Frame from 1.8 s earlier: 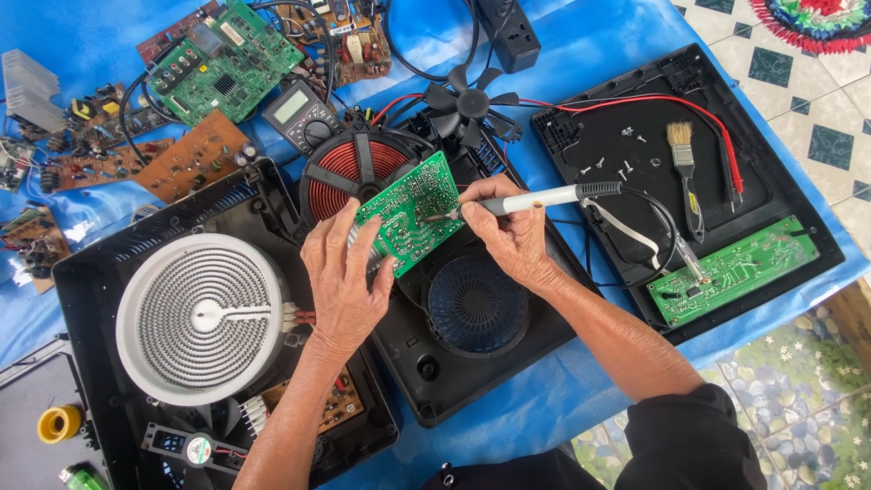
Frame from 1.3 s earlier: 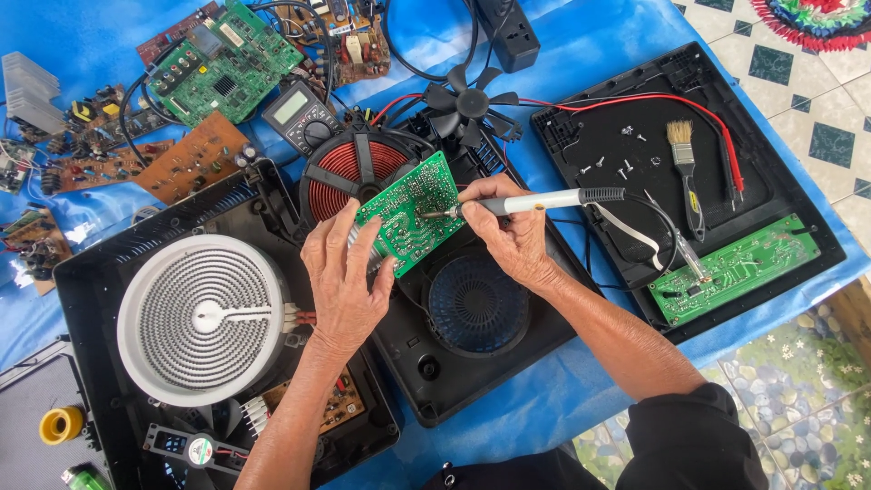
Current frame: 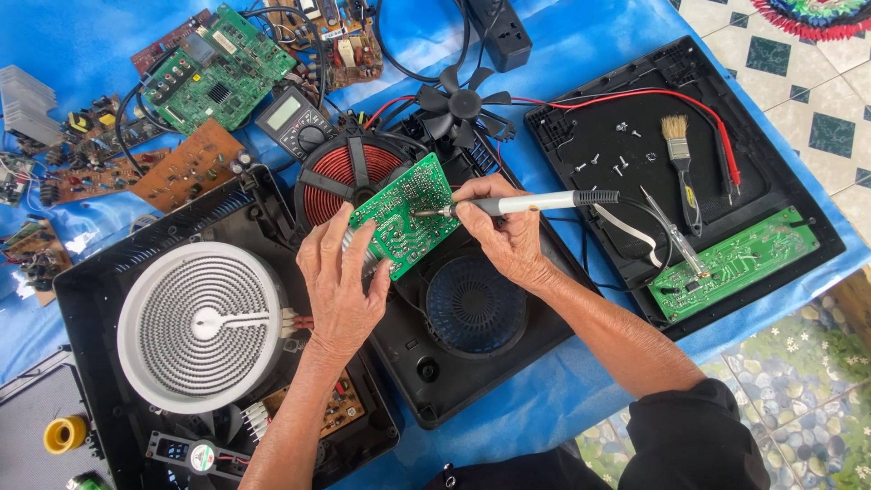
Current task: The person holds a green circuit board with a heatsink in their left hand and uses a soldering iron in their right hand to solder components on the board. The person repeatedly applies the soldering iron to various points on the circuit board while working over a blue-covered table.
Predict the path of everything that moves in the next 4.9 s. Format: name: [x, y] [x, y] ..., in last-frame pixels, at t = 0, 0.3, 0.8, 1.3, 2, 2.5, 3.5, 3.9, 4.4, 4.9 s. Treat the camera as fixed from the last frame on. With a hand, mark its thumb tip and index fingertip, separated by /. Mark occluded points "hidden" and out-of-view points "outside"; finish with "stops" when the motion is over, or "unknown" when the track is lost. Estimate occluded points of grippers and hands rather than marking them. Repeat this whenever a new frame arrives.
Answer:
white and grey soldering iron: [505, 206] [506, 204] [506, 202] [506, 202] [506, 201] [503, 202] [510, 199] [509, 199] [528, 190] [532, 193]
right hand: [462, 200]/[456, 200] [463, 200]/[456, 198] [465, 198]/[458, 197] [464, 197]/[458, 199] [465, 197]/[460, 198] [461, 199]/[455, 202] [468, 194]/[462, 196] [468, 194]/[462, 196] [484, 186]/[474, 186] [484, 186]/[475, 184]

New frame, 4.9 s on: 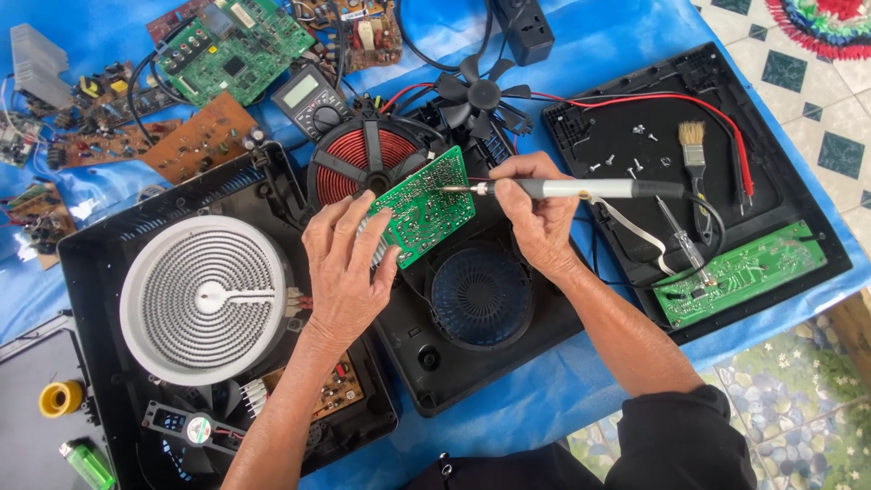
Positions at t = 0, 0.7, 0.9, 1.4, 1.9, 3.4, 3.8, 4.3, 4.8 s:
white and grey soldering iron: [550, 188] [540, 200] [538, 211] [584, 140] [567, 145] [548, 165] [549, 164] [549, 166] [546, 171]
left hand: [398, 244]/[390, 210] [388, 233]/[381, 201] [392, 233]/[384, 201] [399, 230]/[384, 202] [389, 214]/[376, 189] [373, 215]/[378, 192] [373, 218]/[379, 196] [375, 222]/[381, 195] [377, 224]/[382, 195]
right hand: [502, 178]/[492, 175] [496, 185]/[492, 183] [491, 193]/[488, 186] [544, 133]/[520, 120] [513, 144]/[508, 144] [495, 169]/[491, 164] [495, 168]/[492, 165] [493, 168]/[490, 167] [491, 171]/[486, 170]

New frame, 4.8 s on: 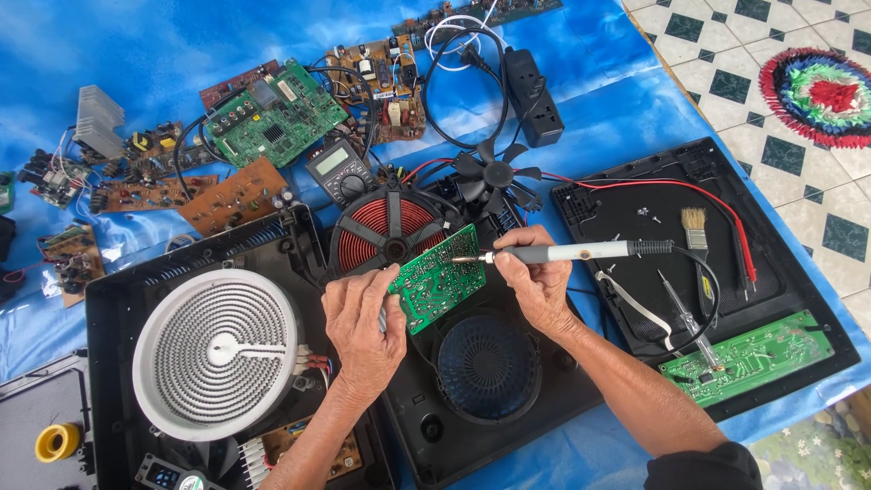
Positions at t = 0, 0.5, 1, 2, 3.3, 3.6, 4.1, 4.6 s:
left hand: [391, 293]/[398, 267] [392, 294]/[399, 268] [395, 297]/[399, 267] [383, 324]/[400, 266] [390, 322]/[400, 267] stops

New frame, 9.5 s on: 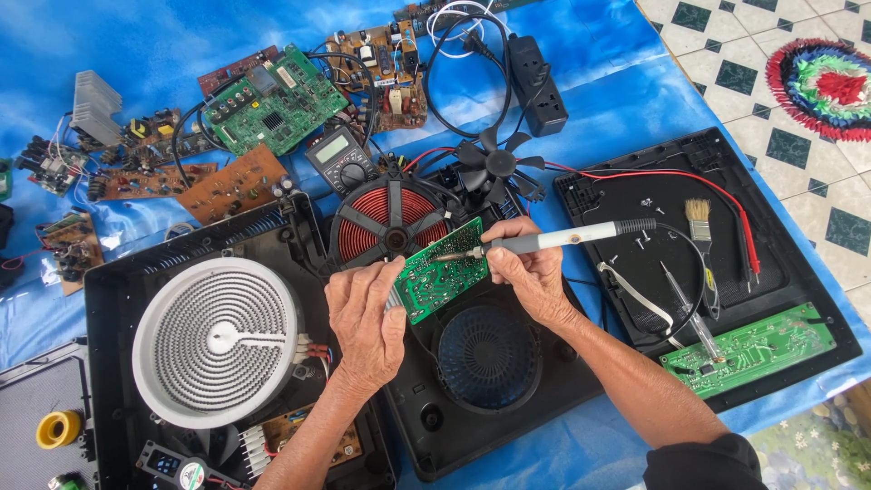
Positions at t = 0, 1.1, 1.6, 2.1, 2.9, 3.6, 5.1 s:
white and grey soldering iron: [543, 240] [541, 239] [543, 241] [551, 230] [548, 236] [524, 270] [518, 247]
left hand: [397, 313]/[404, 259] [396, 313]/[403, 259] [404, 304]/[403, 259] [389, 285]/[393, 267] [385, 289]/[396, 268] [377, 292]/[370, 267] [356, 295]/[370, 279]
right hand: [492, 244]/[484, 236] [489, 246]/[482, 237] [489, 247]/[483, 238] [504, 237]/[503, 231] [498, 240]/[496, 232] [465, 267]/[462, 257] [460, 251]/[455, 247]

